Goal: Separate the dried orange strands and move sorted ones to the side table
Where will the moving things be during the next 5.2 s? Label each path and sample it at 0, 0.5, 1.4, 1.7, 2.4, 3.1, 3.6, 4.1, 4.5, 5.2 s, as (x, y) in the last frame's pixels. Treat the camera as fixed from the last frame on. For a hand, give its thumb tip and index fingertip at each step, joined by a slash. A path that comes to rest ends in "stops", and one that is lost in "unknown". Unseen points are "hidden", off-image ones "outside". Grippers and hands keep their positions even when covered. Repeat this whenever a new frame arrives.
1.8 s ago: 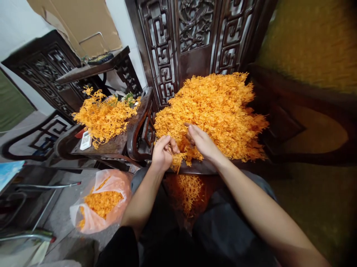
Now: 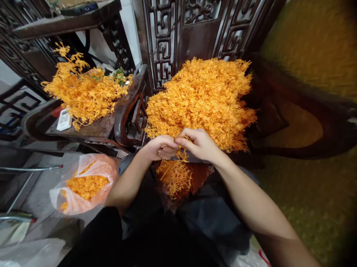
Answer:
branching dried orange sprig: (181, 154) (174, 150) (162, 153) (164, 148) (154, 154) stops
left hand: (179, 147)/(164, 148) (172, 142)/(157, 147) (156, 124)/(146, 134) (145, 118)/(144, 132) (148, 118)/(144, 130) (145, 120)/(148, 130) (143, 117)/(142, 129) (139, 115)/(137, 128) (135, 115)/(133, 129) (132, 114)/(134, 127)
right hand: (173, 141)/(176, 144) (228, 91)/(230, 98) (168, 141)/(166, 134) (171, 145)/(169, 133) (174, 186)/(175, 184) (175, 185)/(177, 183) (179, 179)/(179, 179) (187, 174)/(190, 176) (175, 159)/(176, 155) (168, 147)/(169, 146)

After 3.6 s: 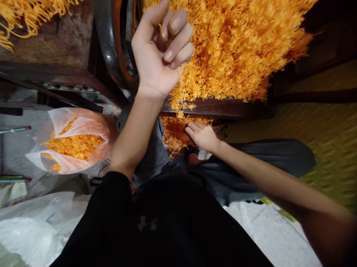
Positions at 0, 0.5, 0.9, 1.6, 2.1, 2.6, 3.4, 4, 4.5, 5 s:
branching dried orange sprig: (181, 100) (181, 100) (181, 100) (181, 100) (183, 85) (241, 76) hidden (276, 90) (265, 91) (270, 89)
left hand: (157, 2)/(158, 36) outside/(147, 32) outside/(138, 31) outside/(139, 28) outside/(154, 22) unknown
right hand: (188, 131)/(186, 132) (200, 126)/(201, 128) (187, 109)/(186, 105) (179, 94)/(178, 92) (172, 94)/(169, 95) (208, 47)/(168, 63) (242, 67)/(250, 31) (250, 60)/(268, 15) outside/(230, 45) (246, 31)/(221, 36)

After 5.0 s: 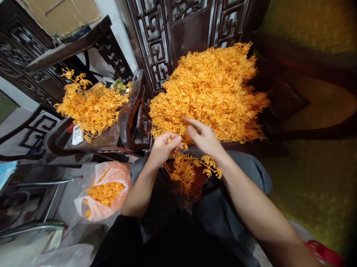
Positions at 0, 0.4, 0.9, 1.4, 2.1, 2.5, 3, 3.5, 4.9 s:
branching dried orange sprig: (189, 159) (187, 159) (182, 154) (181, 158) (178, 147) (177, 155) (173, 157) (177, 156) (194, 140)
left hand: (183, 137)/(181, 142) (180, 136)/(179, 140) (171, 131)/(168, 132) (182, 144)/(184, 135) (175, 135)/(170, 129) (165, 148)/(159, 131) (165, 135)/(161, 131) (179, 136)/(171, 127) (157, 120)/(146, 123)
right hand: (182, 129)/(178, 125) (202, 117)/(198, 120) (201, 126)/(193, 123) (182, 139)/(180, 138) (195, 130)/(194, 129) (187, 133)/(190, 123) (170, 147)/(173, 141) (179, 142)/(179, 145) unknown

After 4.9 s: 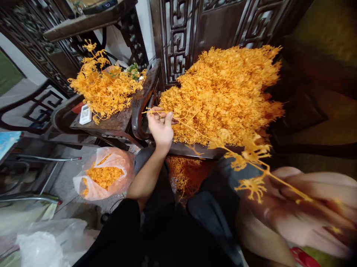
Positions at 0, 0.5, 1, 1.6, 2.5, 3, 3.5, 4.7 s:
branching dried orange sprig: (204, 137) (199, 142) (190, 147) (191, 142) (179, 138) (192, 142) (186, 155) (193, 157)
left hand: (174, 110)/(160, 111) (187, 115)/(175, 106) (191, 131)/(184, 116) (182, 126)/(177, 117) (177, 121)/(170, 112) (197, 149)/(192, 140) (202, 132)/(201, 143) (202, 129)/(198, 142)

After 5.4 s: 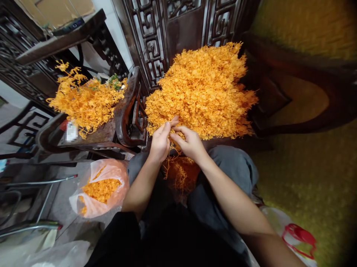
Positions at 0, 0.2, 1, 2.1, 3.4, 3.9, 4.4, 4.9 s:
branching dried orange sprig: (173, 151) (173, 146) (175, 145) (188, 145) (154, 150) (143, 143) (183, 147) (180, 163)
left hand: (170, 121)/(178, 123) (161, 120)/(169, 124) (141, 119)/(149, 131) (163, 151)/(173, 152) (177, 136)/(175, 116) (170, 140)/(172, 124) (176, 130)/(168, 132) (180, 137)/(178, 135)
right hand: (170, 134)/(169, 132) (185, 123)/(184, 130) (218, 113)/(213, 122) (197, 126)/(197, 128) (177, 137)/(182, 120) (236, 109)/(231, 117) (190, 127)/(191, 128) (171, 136)/(190, 117)

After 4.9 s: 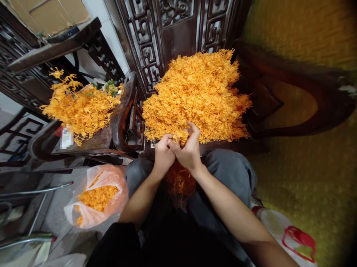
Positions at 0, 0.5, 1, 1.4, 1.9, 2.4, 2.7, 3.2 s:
branching dried orange sprig: (178, 169) (176, 175) (184, 165) (181, 167) (181, 175) (181, 157) (184, 161) (179, 153)
left hand: (177, 142)/(176, 141) (181, 146)/(177, 155) (172, 135)/(174, 141) (173, 140)/(172, 131) (174, 160)/(175, 162) (185, 144)/(182, 150) (189, 149)/(180, 161) (178, 138)/(171, 151)
right hand: (169, 142)/(187, 122) (205, 116)/(201, 128) (188, 130)/(186, 139) (201, 125)/(197, 137) (220, 119)/(210, 133) (183, 139)/(191, 150) (181, 145)/(192, 155) (185, 133)/(186, 149)

